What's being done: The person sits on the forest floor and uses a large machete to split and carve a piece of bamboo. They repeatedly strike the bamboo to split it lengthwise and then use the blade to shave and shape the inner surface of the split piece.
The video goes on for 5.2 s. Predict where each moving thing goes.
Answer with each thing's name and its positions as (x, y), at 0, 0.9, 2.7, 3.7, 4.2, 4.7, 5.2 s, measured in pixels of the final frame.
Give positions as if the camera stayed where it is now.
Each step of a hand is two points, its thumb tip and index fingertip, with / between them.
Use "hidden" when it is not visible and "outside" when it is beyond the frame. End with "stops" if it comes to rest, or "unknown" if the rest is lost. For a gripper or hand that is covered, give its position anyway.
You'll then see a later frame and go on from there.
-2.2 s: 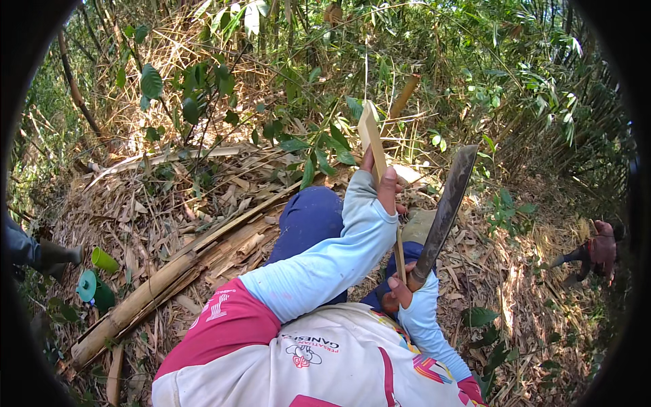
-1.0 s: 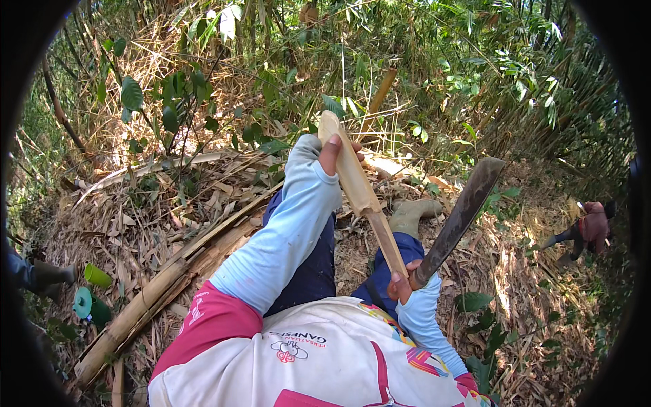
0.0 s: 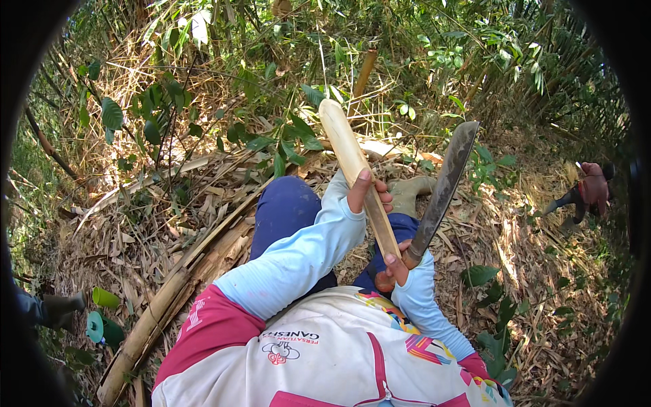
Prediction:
carved bamboo scoop: (359, 175) (371, 174) (391, 205) (393, 206) (390, 203) stops
machete with wooden handle: (435, 211) (428, 204) (462, 196) (455, 197) (451, 198) (444, 197) (442, 196)
left hand: (367, 170)/(368, 166) (393, 201)/(385, 181) (392, 239)/(398, 211) (395, 241)/(399, 213) (396, 239)/(396, 213) (391, 226)/(395, 211) (391, 227)/(393, 209)
right hand: (389, 254)/(398, 251) (382, 259)/(393, 253) (415, 253)/(435, 230) (412, 255)/(432, 234) (408, 256)/(428, 236) (406, 258)/(425, 239) (403, 260)/(422, 241)

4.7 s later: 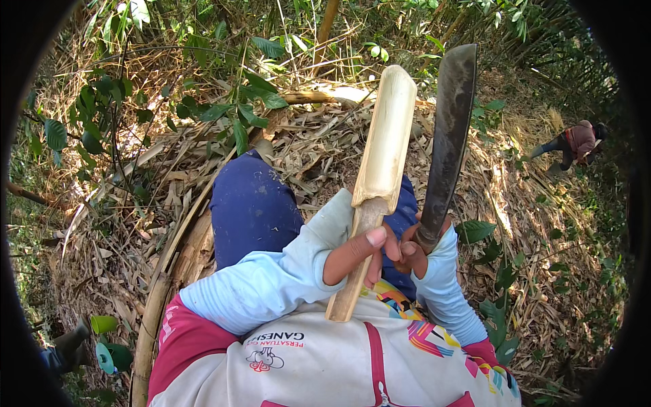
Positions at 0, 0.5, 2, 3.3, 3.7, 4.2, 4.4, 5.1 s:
carved bamboo scoop: (376, 188) (375, 188) (373, 188) (358, 180) (366, 207) (363, 204) (367, 204) (388, 214)
machete with wooden handle: (445, 164) (443, 164) (449, 162) (481, 197) (392, 260) (366, 292) (365, 294) (368, 275)
left hand: (385, 230)/(386, 196) (386, 231)/(384, 193) (364, 245)/(379, 195) (366, 234)/(355, 191) (361, 282)/(372, 249) (363, 326)/(370, 273) (366, 323)/(380, 280) (378, 299)/(379, 264)
right hand: (401, 243)/(422, 215) (399, 246)/(419, 218) (404, 246)/(427, 216) (448, 254)/(469, 235) (441, 289)/(447, 272) (434, 299)/(438, 283) (434, 300)/(435, 285) (437, 293)/(438, 272)

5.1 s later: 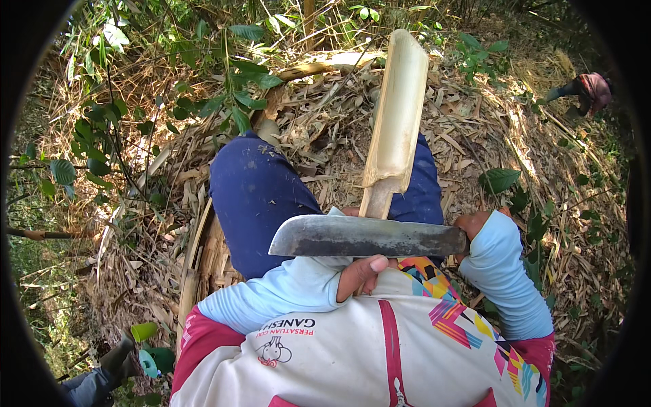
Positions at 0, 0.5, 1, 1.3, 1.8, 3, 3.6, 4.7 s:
carved bamboo scoop: (388, 168) (381, 162) (352, 144) (348, 133) (346, 123) (360, 133) (351, 128) (354, 135)
machete with wooden handle: (384, 238) (389, 236) (396, 222) (403, 219) (406, 217) (410, 208) (411, 214) (409, 208)
left hand: (388, 264)/(387, 224) (386, 270)/(389, 231) (381, 246)/(361, 195) (375, 241)/(352, 185) (374, 238)/(351, 189) (375, 227)/(369, 202) (377, 233)/(370, 209) (375, 222)/(364, 199)
right hand: (461, 251)/(459, 227) (464, 253)/(464, 228) (463, 251)/(467, 225) (473, 244)/(473, 223) (475, 243)/(476, 222) (476, 238)/(479, 219) (476, 241)/(478, 223) (469, 240)/(473, 224)

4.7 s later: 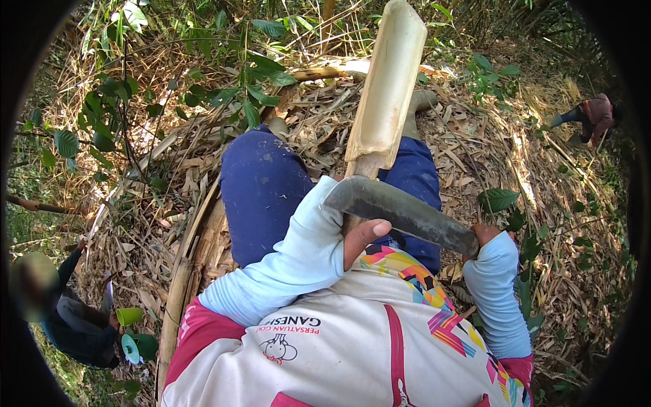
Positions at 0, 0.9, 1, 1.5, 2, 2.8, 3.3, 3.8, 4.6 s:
machete with wooden handle: (412, 217) (410, 204) (410, 204) (414, 216) (416, 218) (415, 214) (411, 228) (415, 224) (412, 221)
left hand: (386, 224)/(377, 201) (387, 204)/(379, 180) (387, 206)/(376, 182) (389, 228)/(371, 198) (391, 232)/(367, 204) (392, 224)/(376, 199) (392, 243)/(361, 204) (394, 241)/(371, 213) (387, 233)/(376, 210)

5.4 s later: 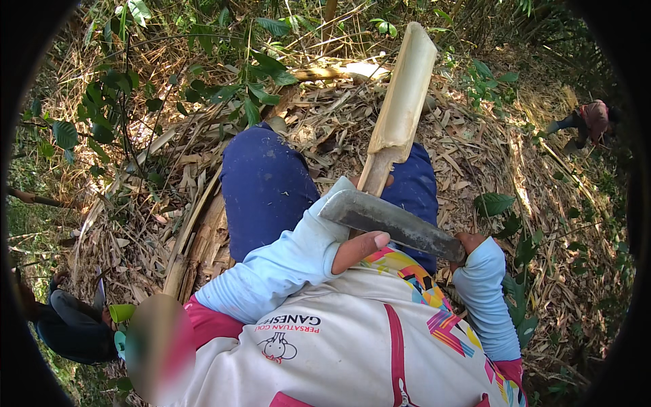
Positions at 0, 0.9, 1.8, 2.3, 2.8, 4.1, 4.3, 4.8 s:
carved bamboo scoop: (391, 140) (396, 145) (374, 136) (387, 140) (385, 142) (367, 138) (366, 138) (355, 137)
machete with wooden handle: (402, 226) (404, 218) (397, 205) (397, 217) (397, 210) (403, 205) (402, 202) (399, 194)
left hand: (386, 238)/(383, 197) (387, 225)/(386, 205) (377, 204)/(373, 186) (379, 223)/(378, 194) (379, 209)/(378, 196) (380, 206)/(373, 175) (379, 203)/(373, 172) (379, 189)/(369, 189)
right hand: (456, 260)/(456, 237) (455, 258)/(458, 235) (437, 253)/(442, 232) (444, 258)/(447, 234) (442, 254)/(447, 229) (441, 253)/(447, 230) (440, 252)/(447, 228) (435, 242)/(440, 219)

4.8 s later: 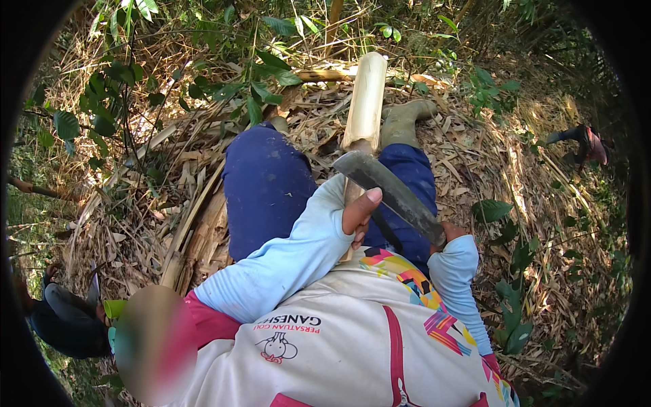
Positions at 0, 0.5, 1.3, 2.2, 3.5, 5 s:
carved bamboo scoop: (361, 140) (371, 137) (388, 143) (376, 130) (376, 122) (402, 163)
machete with wooden handle: (400, 198) (423, 213) (429, 207) (489, 186) (433, 123) (512, 75)
left hand: (384, 193)/(372, 193) (368, 191)/(369, 188) (368, 196)/(373, 195) (368, 194)/(375, 174) (362, 189)/(368, 157) (219, 120)/(306, 125)
right hand: (434, 247)/(440, 224) (436, 265)/(445, 244) (442, 259)/(453, 242) (435, 245)/(448, 232) (393, 173)/(404, 155) (497, 177)/(499, 137)

